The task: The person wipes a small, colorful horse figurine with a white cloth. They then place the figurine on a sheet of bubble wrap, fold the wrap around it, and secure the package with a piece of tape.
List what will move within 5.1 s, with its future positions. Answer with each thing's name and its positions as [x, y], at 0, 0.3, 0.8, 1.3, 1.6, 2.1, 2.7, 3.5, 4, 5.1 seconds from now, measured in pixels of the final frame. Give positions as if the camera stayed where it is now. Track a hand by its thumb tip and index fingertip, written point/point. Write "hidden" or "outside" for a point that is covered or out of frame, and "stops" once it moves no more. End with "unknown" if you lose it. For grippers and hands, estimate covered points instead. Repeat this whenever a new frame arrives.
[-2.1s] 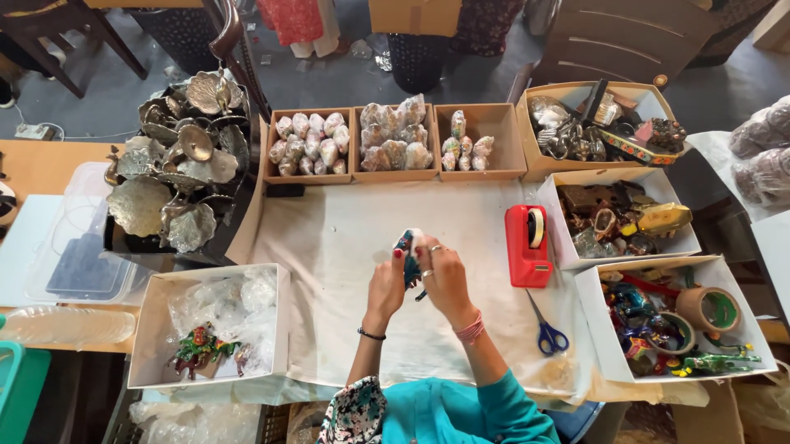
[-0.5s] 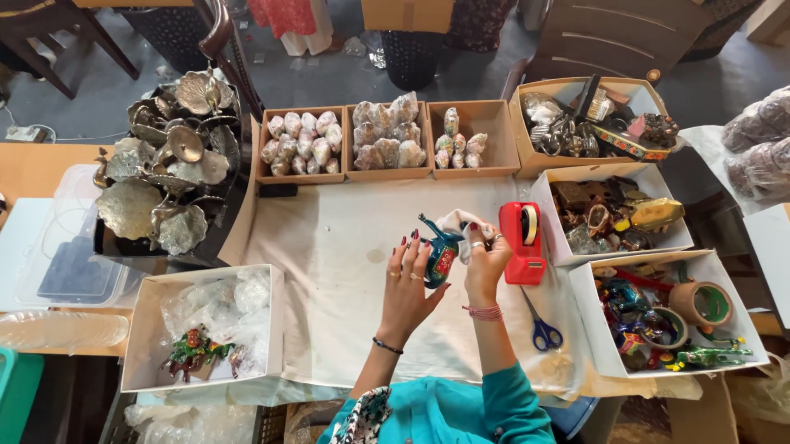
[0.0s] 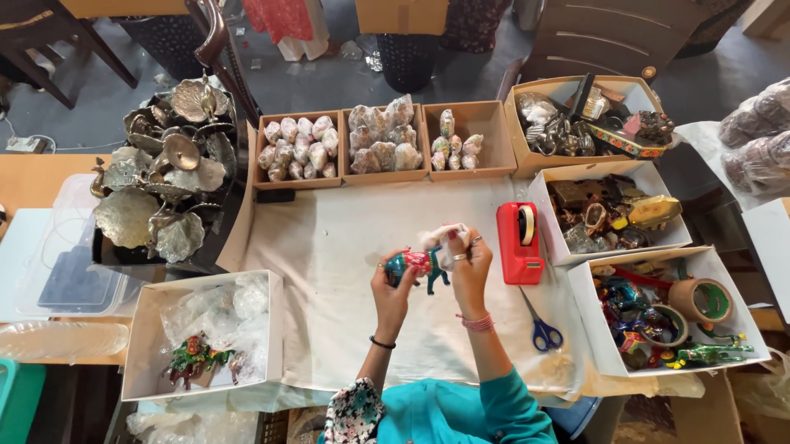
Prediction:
teal painted horse figurine: [417, 265] [414, 266] [404, 253] [407, 253] [405, 255] [385, 243] [400, 251] [382, 239] [394, 246] [398, 250]
small white cloth: [446, 238] [439, 238] [441, 221] [438, 230] [443, 245] [415, 252] [424, 254] [404, 232] [417, 248] [416, 245]
left hand: [413, 265]/[407, 250] [394, 258]/[404, 259] [385, 254]/[390, 252] [391, 253]/[394, 250] [391, 255]/[391, 249] [367, 248]/[369, 244] [402, 259]/[383, 246] [382, 253]/[373, 242] [389, 259]/[381, 248] [402, 258]/[387, 243]
right hand: [454, 233]/[450, 233] [449, 237]/[444, 224] [447, 235]/[453, 223] [441, 235]/[445, 224] [453, 233]/[443, 237] [422, 245]/[421, 238] [430, 242]/[418, 239] [402, 266]/[395, 242] [421, 252]/[421, 236] [418, 246]/[411, 250]

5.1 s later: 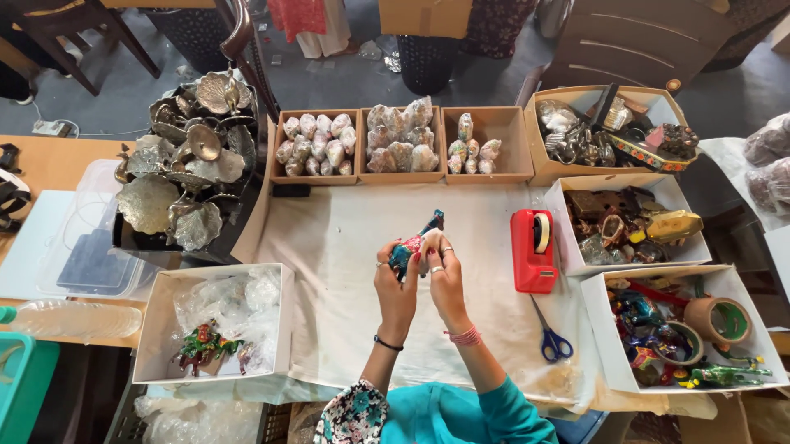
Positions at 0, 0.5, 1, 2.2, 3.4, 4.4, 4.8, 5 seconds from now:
teal painted horse figurine: [411, 248] [415, 257] [415, 256] [396, 258] [385, 248] [394, 249] [380, 256] [386, 253]
small white cloth: [430, 244] [430, 237] [439, 234] [430, 228] [405, 263] [426, 262] [404, 264] [408, 270]
left hand: [415, 256]/[400, 241] [429, 261]/[415, 245] [424, 260]/[408, 244] [391, 250]/[397, 245] [356, 260]/[369, 252] [360, 255]/[380, 247] [384, 263]/[372, 247] [378, 255]/[395, 235]
right hand: [432, 245]/[424, 250] [440, 245]/[436, 237] [440, 250]/[435, 235] [425, 254]/[419, 242] [410, 263]/[416, 257] [427, 256]/[430, 251] [415, 267]/[413, 262] [421, 264]/[415, 260]

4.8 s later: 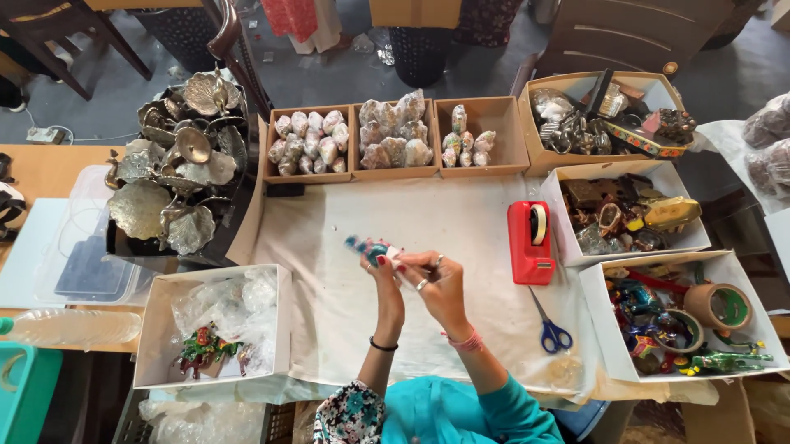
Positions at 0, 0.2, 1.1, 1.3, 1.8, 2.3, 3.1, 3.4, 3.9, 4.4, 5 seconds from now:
teal painted horse figurine: [374, 253] [379, 250] [385, 256] [375, 252] [388, 256] [392, 258] [396, 245] [402, 245] [379, 246] [403, 254] [396, 258]
small white cloth: [396, 260] [400, 266] [409, 243] [399, 246] [411, 255] [410, 246] [428, 233] [441, 234] [413, 236] [433, 231] [407, 238]
left hand: [377, 260]/[366, 244] [370, 252]/[388, 232] [370, 248]/[396, 230] [366, 247]/[398, 227] [373, 251]/[396, 231] [390, 258]/[407, 254] [379, 252]/[390, 230] [391, 251]/[392, 233] [368, 252]/[377, 245] [394, 258]/[398, 247] [395, 252]/[402, 260]
right hand: [408, 263]/[406, 258] [413, 260]/[407, 256] [409, 254]/[409, 244] [396, 265]/[390, 262] [410, 265]/[412, 258] [418, 253]/[409, 240] [434, 239]/[434, 228] [439, 241]/[444, 237] [414, 253]/[413, 245] [437, 242]/[441, 237] [414, 262]/[407, 247]

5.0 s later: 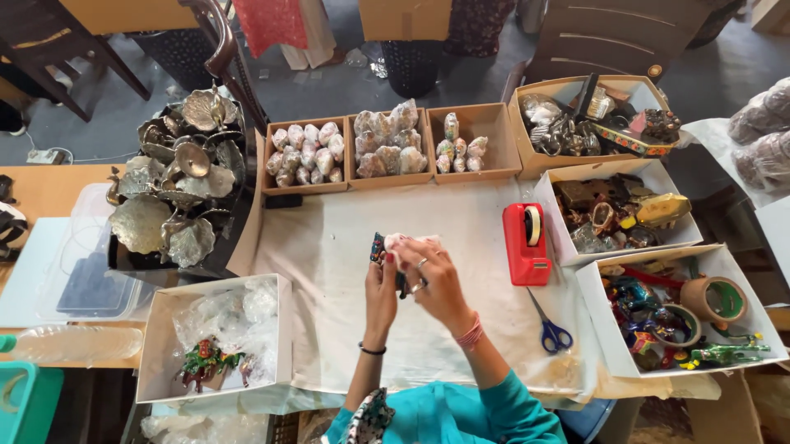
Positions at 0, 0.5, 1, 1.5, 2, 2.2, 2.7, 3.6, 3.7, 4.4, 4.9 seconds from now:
teal painted horse figurine: [390, 264] [409, 264] [411, 272] [396, 265] [387, 258] [390, 258] [387, 251] [387, 258] [381, 256] [376, 251] [399, 264]
small white cloth: [400, 243] [414, 247] [395, 247] [409, 238] [398, 258] [408, 253] [404, 265] [428, 267] [413, 263] [402, 267] [495, 297]
left hand: [389, 259]/[396, 266] [391, 250]/[378, 245] [437, 280]/[388, 236] [372, 261]/[397, 247] [363, 260]/[386, 249] [372, 268]/[385, 241] [368, 259]/[380, 239] [383, 265]/[376, 251] [373, 263]/[367, 251] [368, 258]/[362, 243] [400, 265]/[392, 257]
right hand: [407, 267]/[400, 252] [424, 258]/[415, 255] [425, 250]/[399, 237] [418, 253]/[418, 247] [402, 270]/[398, 264] [412, 258]/[416, 253] [414, 269]/[414, 273] [429, 252]/[423, 260] [418, 265]/[415, 260] [411, 264]/[399, 262] [492, 304]/[506, 284]

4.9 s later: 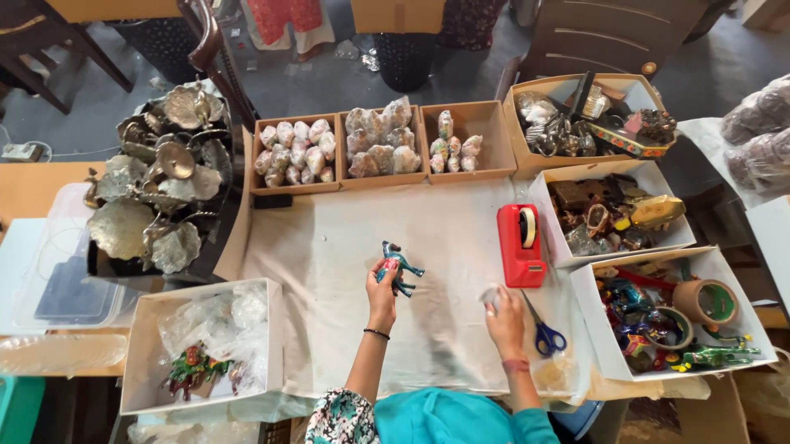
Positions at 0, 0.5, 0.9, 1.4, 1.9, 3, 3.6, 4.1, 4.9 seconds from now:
teal painted horse figurine: [394, 266] [412, 270] [399, 269] stops
small bubble wrap sheet: hidden hidden hidden [231, 322] [220, 323] [305, 333] [391, 300] [414, 333] [391, 323]
left hand: [395, 267]/[386, 259] [408, 277]/[397, 269] [348, 353]/[348, 344] [233, 336]/[206, 333] [257, 346]/[240, 337] [226, 318]/[216, 316] [243, 324]/[211, 315] [377, 319]/[382, 303] [331, 315]/[354, 313]
right hand: [488, 304]/[502, 284] [482, 325]/[494, 304] [436, 347]/[439, 323] [437, 349]/[438, 327] [371, 351]/[371, 342] [354, 327]/[348, 323] [428, 314]/[426, 306] [465, 318]/[453, 307] [433, 314]/[432, 311]

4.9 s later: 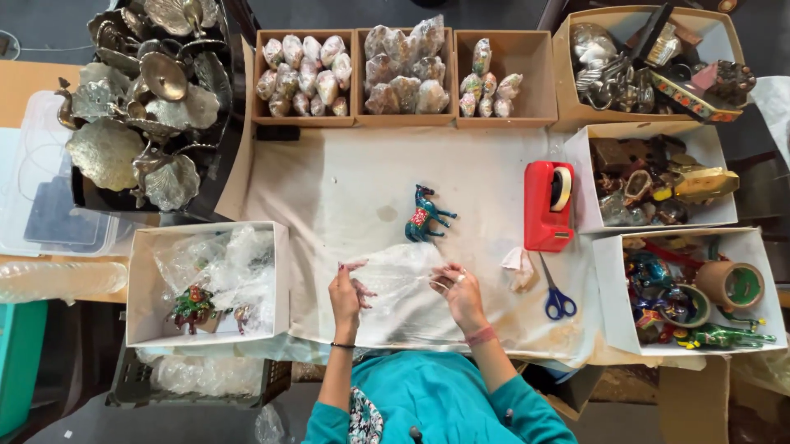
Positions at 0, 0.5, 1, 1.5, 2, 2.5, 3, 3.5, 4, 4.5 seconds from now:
small bubble wrap sheet: [401, 276] [398, 285] [382, 281] [233, 265] hidden hidden hidden hidden hidden hidden
large bubble wrap sheet: hidden hidden [179, 270] [179, 270] [179, 270] [194, 280] [303, 287] [381, 274] [419, 259] [438, 272]
left hand: [340, 265]/[364, 263] [359, 272]/[373, 272] [383, 302]/[380, 278] [249, 283]/[230, 265] [255, 253]/[246, 249] [163, 290]/[150, 288] [349, 306]/[344, 290] [254, 266]/[235, 243] [297, 261]/[270, 236] [391, 262]/[393, 258]
right hand: [444, 269]/[443, 266] [431, 276]/[430, 271] [412, 291]/[409, 284] [401, 318]/[396, 307] [410, 331]/[405, 319] [409, 329]/[405, 317] [341, 285]/[342, 253] [423, 254]/[412, 250] [471, 254]/[463, 248] [488, 264]/[477, 267]

